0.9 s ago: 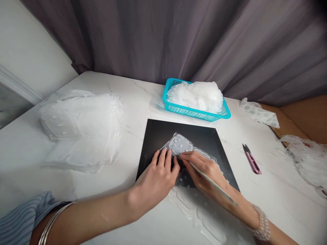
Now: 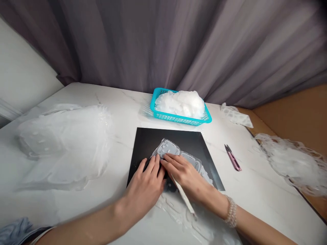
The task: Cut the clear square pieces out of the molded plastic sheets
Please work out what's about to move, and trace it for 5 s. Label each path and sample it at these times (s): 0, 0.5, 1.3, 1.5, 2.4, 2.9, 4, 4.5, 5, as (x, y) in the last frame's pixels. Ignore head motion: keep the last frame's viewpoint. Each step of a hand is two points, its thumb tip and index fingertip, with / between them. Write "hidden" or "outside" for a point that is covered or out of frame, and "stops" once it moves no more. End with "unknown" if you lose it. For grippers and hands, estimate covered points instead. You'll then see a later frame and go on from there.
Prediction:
white craft knife: (183, 194) (241, 131) (202, 150) (200, 160) (226, 161) (251, 162) (256, 154) stops
molded clear plastic sheet: (186, 194) (194, 188) (200, 190) stops
clear square plastic piece: (168, 149) (204, 135) (178, 164) (178, 167) (177, 158) (180, 158) (186, 149) (186, 143) (186, 142)
left hand: (164, 176)/(163, 164) (164, 176)/(166, 161) (183, 159)/(181, 164) (183, 158)/(182, 166) (182, 145)/(183, 146) (183, 145)/(186, 143) (182, 150)/(184, 142) (177, 150)/(179, 145) (176, 147)/(178, 145)
right hand: (168, 169)/(159, 163) (214, 130)/(211, 129) (184, 141)/(185, 153) (178, 149)/(179, 157) unknown

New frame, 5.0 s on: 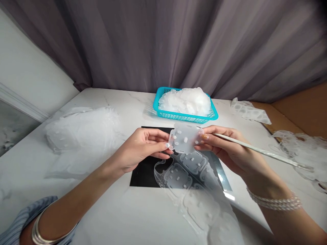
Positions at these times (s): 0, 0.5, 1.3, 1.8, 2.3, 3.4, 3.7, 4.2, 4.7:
white craft knife: (256, 149) (260, 157) (263, 176) (232, 160) (186, 114) (224, 175) (269, 192) (225, 146) (195, 150)
molded clear plastic sheet: (195, 185) (195, 185) (195, 185) (195, 185) (195, 185) (198, 201) (193, 205) (185, 168) (181, 171)
clear square plastic piece: (185, 139) (184, 134) (180, 148) (170, 142) (176, 101) hidden hidden hidden hidden
clear square plastic piece: (194, 162) (194, 162) (194, 162) (194, 162) (194, 162) (183, 168) (189, 165) (173, 143) (171, 142)
clear square plastic piece: hidden hidden hidden (211, 179) (211, 179) (213, 187) (214, 190) (192, 155) hidden
clear square plastic piece: hidden hidden hidden hidden hidden hidden (240, 224) (213, 171) hidden
left hand: (173, 144)/(175, 142) (170, 136)/(174, 135) (170, 140)/(176, 130) (161, 134)/(167, 128) (153, 127)/(160, 126) unknown
right hand: (201, 136)/(199, 135) (202, 139)/(198, 137) (205, 146)/(195, 151) (197, 145)/(187, 133) (178, 104)/(175, 108) (197, 172)/(208, 166) (224, 192)/(238, 181) (213, 137)/(214, 142) (175, 147)/(171, 147)

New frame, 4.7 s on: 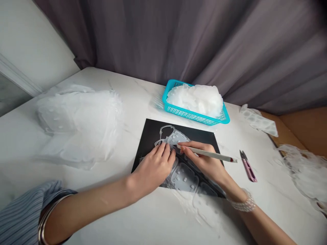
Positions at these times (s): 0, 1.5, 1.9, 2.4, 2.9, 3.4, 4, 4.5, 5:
white craft knife: (205, 153) (198, 176) (217, 140) (261, 137) (228, 162) (220, 162) (252, 159) (250, 154) (251, 154)
molded clear plastic sheet: (186, 174) (186, 174) (191, 170) (192, 170) (199, 174) stops
clear square plastic piece: (178, 140) (178, 140) (180, 136) (206, 133) (186, 161) (187, 159) (186, 149) (187, 149) (188, 147)
left hand: (167, 162)/(174, 150) (165, 163)/(171, 151) (164, 164)/(172, 150) (175, 148)/(180, 152) (190, 156)/(191, 155) (189, 151)/(187, 160) (188, 141)/(192, 140) (186, 138)/(191, 139) (180, 128)/(187, 138)
right hand: (183, 147)/(177, 145) (177, 155)/(170, 153) (195, 136)/(190, 134) (227, 131)/(222, 128) (200, 139)/(212, 148) (203, 142)/(217, 147) (206, 142)/(226, 148) (202, 146)/(222, 146) (203, 145)/(223, 144)

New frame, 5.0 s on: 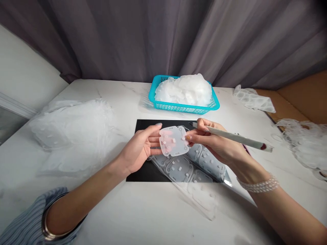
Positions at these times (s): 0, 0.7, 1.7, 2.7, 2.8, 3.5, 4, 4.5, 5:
white craft knife: (231, 137) hidden (223, 152) (211, 160) (211, 160) (217, 172) (204, 192) (295, 139) (285, 174)
molded clear plastic sheet: (186, 163) (184, 162) (178, 158) (173, 156) (173, 156) (173, 156) (173, 156) (178, 157) (178, 163)
clear square plastic piece: (195, 152) (195, 152) (195, 152) (195, 152) (195, 152) (195, 152) (195, 152) (233, 134) (202, 159)
left hand: (163, 124)/(173, 132) (159, 132)/(164, 124) (153, 135)/(157, 130) (175, 166)/(183, 155) (175, 166)/(183, 155) (177, 167)/(182, 153) (178, 167)/(178, 154) (177, 168)/(182, 154) (191, 136)/(199, 152)

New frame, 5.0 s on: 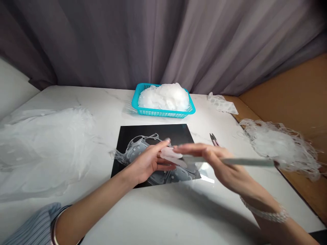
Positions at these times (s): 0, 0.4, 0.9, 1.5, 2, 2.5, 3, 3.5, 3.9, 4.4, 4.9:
white craft knife: (232, 161) (186, 136) (173, 148) (189, 130) (191, 128) (180, 93) (206, 105) (218, 165) (217, 167) (211, 174) (220, 190)
molded clear plastic sheet: (158, 167) (158, 167) (158, 167) (158, 167) (158, 167) (158, 167) (162, 161) (155, 154) stops
clear square plastic piece: (172, 157) (174, 163) (174, 165) (165, 151) (166, 149) (164, 103) hidden hidden hidden hidden hidden
left hand: (170, 139)/(178, 153) (174, 153)/(175, 155) (178, 151)/(172, 162) (171, 143)/(174, 137) (165, 139)/(171, 137) (152, 131)/(156, 126) (138, 137)/(141, 135) (183, 183)/(182, 164) (184, 190)/(181, 167) (183, 191)/(181, 168) (181, 191)/(180, 169)
right hand: (198, 146)/(179, 146) (179, 135)/(186, 146) (176, 142)/(177, 149) (176, 141)/(177, 147) (176, 140)/(176, 144) (167, 103)/(168, 105) (200, 94)/(181, 112) (193, 156)/(188, 155) (190, 161)/(185, 159) (187, 167)/(180, 165) (190, 171)/(182, 168)

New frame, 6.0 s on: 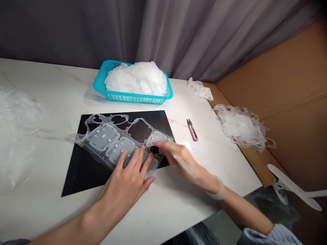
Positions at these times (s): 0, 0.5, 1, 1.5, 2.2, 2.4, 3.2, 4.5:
white craft knife: (184, 165) (234, 137) (178, 150) (184, 143) (187, 148) (186, 147) (156, 86) (156, 121)
molded clear plastic sheet: (124, 144) (125, 144) (124, 143) (127, 143) (119, 150) (119, 150) (119, 150) (115, 139)
clear square plastic piece: (158, 140) (179, 133) (141, 171) (124, 152) (126, 159) (126, 159) (130, 72) hidden
left hand: (152, 173)/(151, 153) (157, 162)/(158, 159) (155, 158)/(151, 172) (139, 142)/(142, 147) (137, 143)/(146, 138) (136, 141)/(145, 138) (119, 129)/(132, 124) (85, 129)/(93, 125)
right hand: (164, 148)/(155, 142) (208, 132)/(199, 130) (156, 140)/(169, 145) (167, 132)/(180, 138) (153, 140)/(173, 142) (153, 139)/(172, 141) (145, 74)/(156, 82) (151, 112)/(153, 115)

